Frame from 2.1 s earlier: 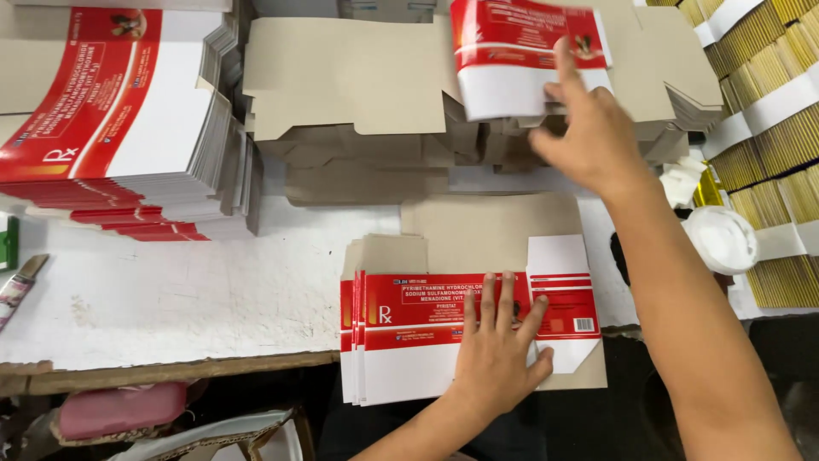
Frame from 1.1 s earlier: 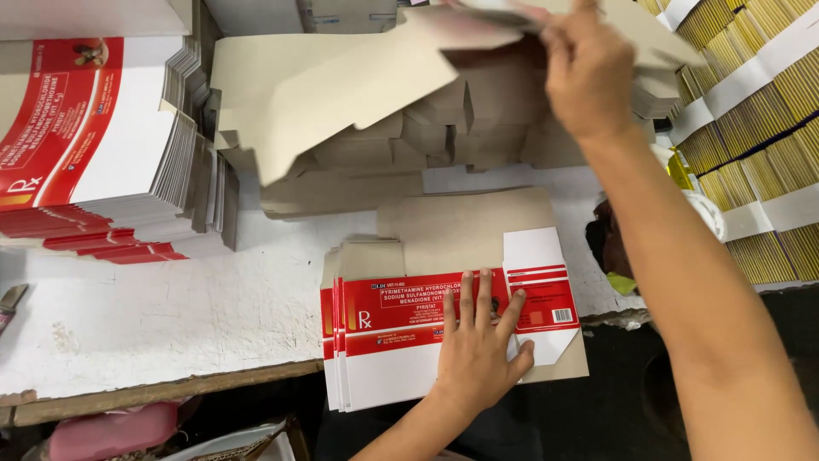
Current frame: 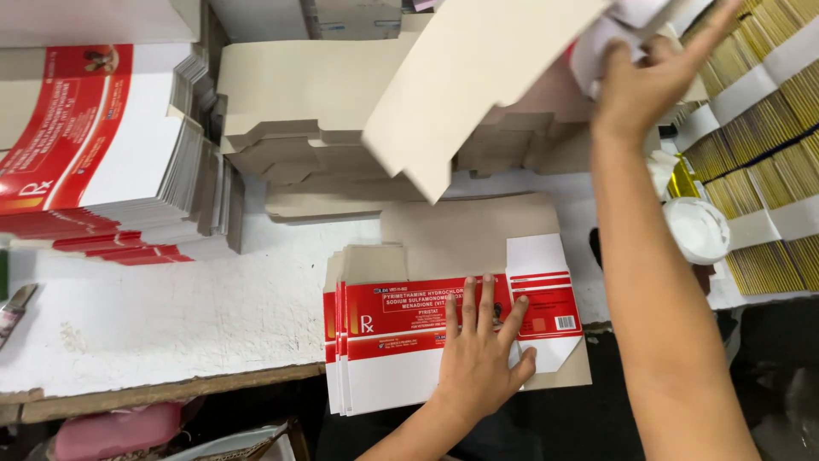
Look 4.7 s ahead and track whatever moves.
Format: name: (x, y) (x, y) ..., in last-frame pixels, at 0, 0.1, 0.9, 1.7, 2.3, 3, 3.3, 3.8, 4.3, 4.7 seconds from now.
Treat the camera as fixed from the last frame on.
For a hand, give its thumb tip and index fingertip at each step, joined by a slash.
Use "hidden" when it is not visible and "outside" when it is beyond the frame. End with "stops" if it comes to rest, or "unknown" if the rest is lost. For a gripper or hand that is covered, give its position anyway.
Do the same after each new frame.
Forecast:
red and white medicine carton blank: (525, 45) (535, 18) (508, 27) (470, 298) (474, 285) (479, 284) (480, 283) (476, 287) (467, 285) (458, 287)
left hand: (530, 351)/(519, 295) (530, 350)/(520, 295) (531, 352)/(521, 296) (522, 349)/(518, 325) (500, 433)/(504, 417) (395, 356)/(364, 308) (397, 356)/(365, 308) (421, 352)/(398, 293) (476, 377)/(456, 275) (470, 382)/(455, 275)
right hand: (619, 60)/(734, 8) (638, 45)/(770, 0) (550, 31)/(574, 2) (521, 314)/(543, 258) (525, 304)/(554, 253) (521, 311)/(558, 248) (517, 317)/(557, 248) (515, 319)/(553, 248) (514, 320)/(550, 252) (547, 306)/(573, 244)

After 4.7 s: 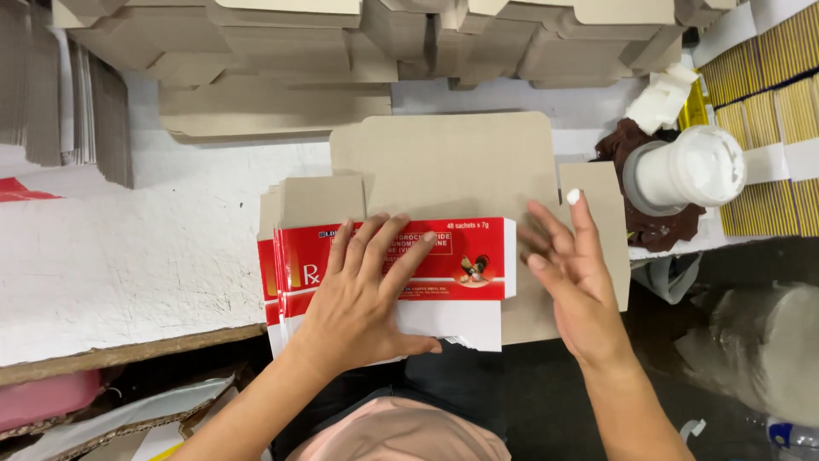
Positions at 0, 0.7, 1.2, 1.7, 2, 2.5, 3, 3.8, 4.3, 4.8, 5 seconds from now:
red and white medicine carton blank: (429, 243) (425, 243) (427, 240) (433, 241) (431, 240) (429, 238) (414, 249) (399, 248) stops
left hand: (436, 353)/(427, 231) (443, 348)/(426, 248) (444, 347)/(427, 244) (442, 344)/(431, 238) (441, 346)/(430, 240) (442, 330)/(430, 237) (424, 316)/(413, 234) (329, 290)/(293, 236) (310, 273)/(285, 230) (294, 268)/(279, 230) (295, 267)/(279, 231)
right hand: (533, 269)/(571, 193) (520, 249)/(496, 229) (522, 256)/(496, 237) (523, 255)/(502, 229) (524, 248)/(503, 233) (596, 271)/(654, 198) (499, 250)/(524, 192) (486, 263)/(514, 210) stops

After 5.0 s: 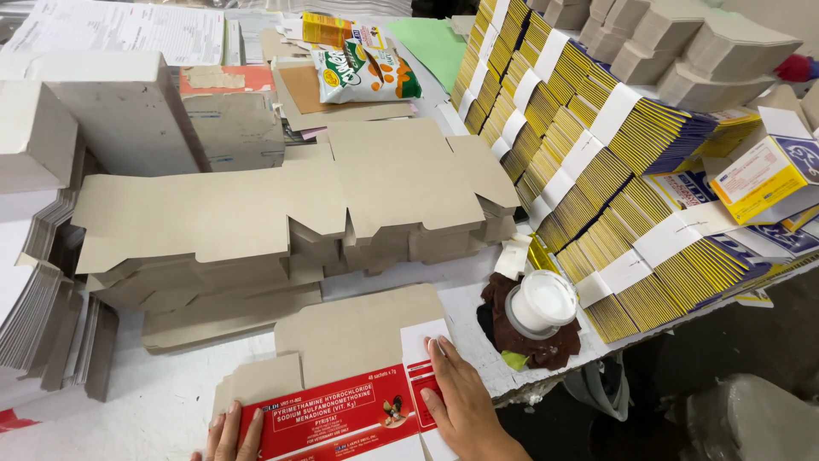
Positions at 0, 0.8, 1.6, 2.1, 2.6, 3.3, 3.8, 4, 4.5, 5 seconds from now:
left hand: (271, 447)/(255, 410) (266, 453)/(252, 410) (272, 449)/(255, 408) (280, 452)/(252, 413) (288, 455)/(253, 413) outside/(255, 409) outside/(258, 409) outside/(257, 409) outside/(254, 407) (300, 454)/(255, 403)
right hand: (425, 390)/(435, 339) (424, 391)/(436, 340) (424, 391)/(437, 340) (425, 390)/(438, 339) (426, 389)/(436, 339) (429, 389)/(439, 336) (430, 389)/(440, 336) (431, 384)/(439, 335) (435, 383)/(449, 323) (437, 372)/(448, 320)

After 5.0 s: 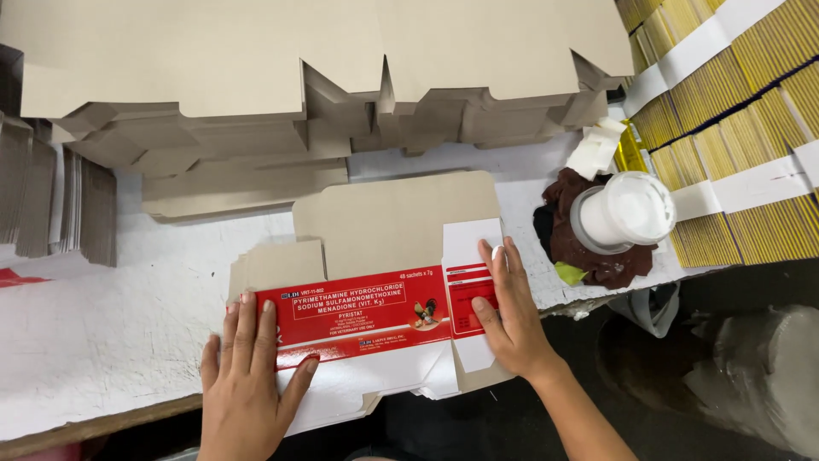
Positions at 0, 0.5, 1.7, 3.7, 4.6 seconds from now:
stack of folded red and white cartons: hidden hidden (230, 350) (369, 330) (373, 248)
red and white medicine carton blank: (384, 301) (383, 298) (377, 314) (377, 353) (382, 285)
left hand: (312, 362)/(263, 306) (312, 365)/(261, 310) (464, 329)/(439, 272) unknown
right hand: (474, 300)/(498, 244) (475, 304)/(502, 249) (462, 305)/(488, 244) (493, 317)/(523, 244) (509, 281)/(528, 202)

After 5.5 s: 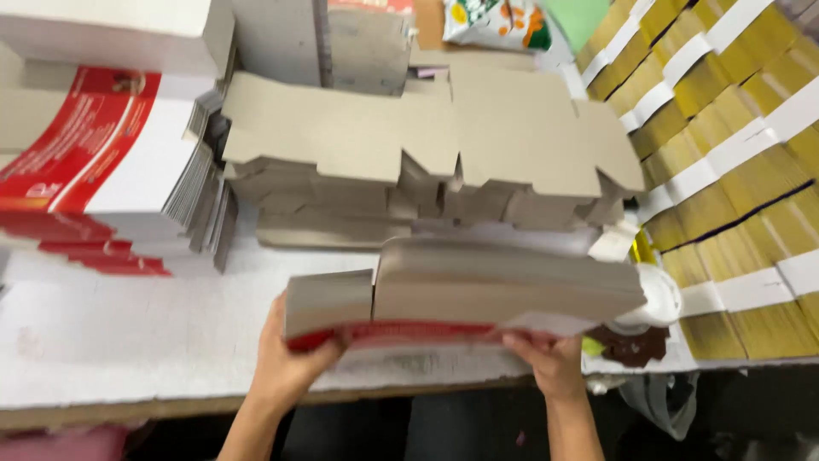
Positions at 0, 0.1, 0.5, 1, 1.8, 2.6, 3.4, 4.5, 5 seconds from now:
stack of folded red and white cartons: (448, 301) (454, 283) (440, 315) (417, 348) (414, 357) stops
red and white medicine carton blank: (442, 329) (447, 312) (437, 334) (417, 346) (414, 354) (414, 354) (414, 354) (414, 354) hidden
red and white medicine carton blank: (433, 128) (433, 128) (433, 128) (433, 128) (433, 128) (433, 128) (493, 102) (426, 353) (393, 346)
left hand: (339, 336)/(296, 274) (348, 334)/(332, 300) (352, 358)/(339, 333) (330, 345)/(323, 344) (399, 371)/(374, 314) (484, 403)/(474, 348) (482, 415)/(473, 360) unknown
right hand: (515, 337)/(541, 295) (517, 338)/(540, 302) (515, 345)/(549, 293) (498, 344)/(570, 292) (484, 357)/(521, 303) (451, 197)/(459, 142) (489, 128)/(555, 82) (463, 368)/(468, 316) (474, 361)/(499, 310)

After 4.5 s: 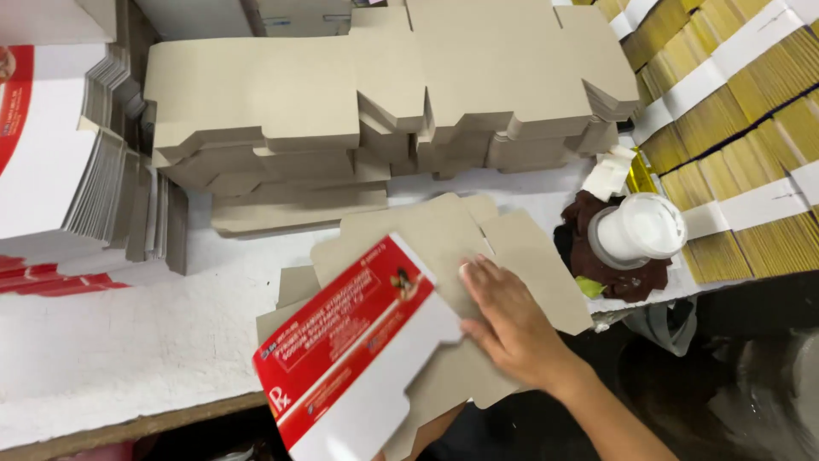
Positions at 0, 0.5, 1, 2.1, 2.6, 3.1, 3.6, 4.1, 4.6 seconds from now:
red and white medicine carton blank: (416, 333) (379, 326) (377, 324) (414, 311) (418, 310) (409, 298) (418, 295) (421, 315) (418, 314)
right hand: (459, 337)/(459, 283) (470, 326)/(492, 270) (474, 319)/(494, 265) (468, 334)/(509, 264) (469, 335)/(509, 264) (510, 308)/(554, 236) (599, 236)/(630, 214) (616, 256)/(645, 229) (625, 254)/(651, 228)

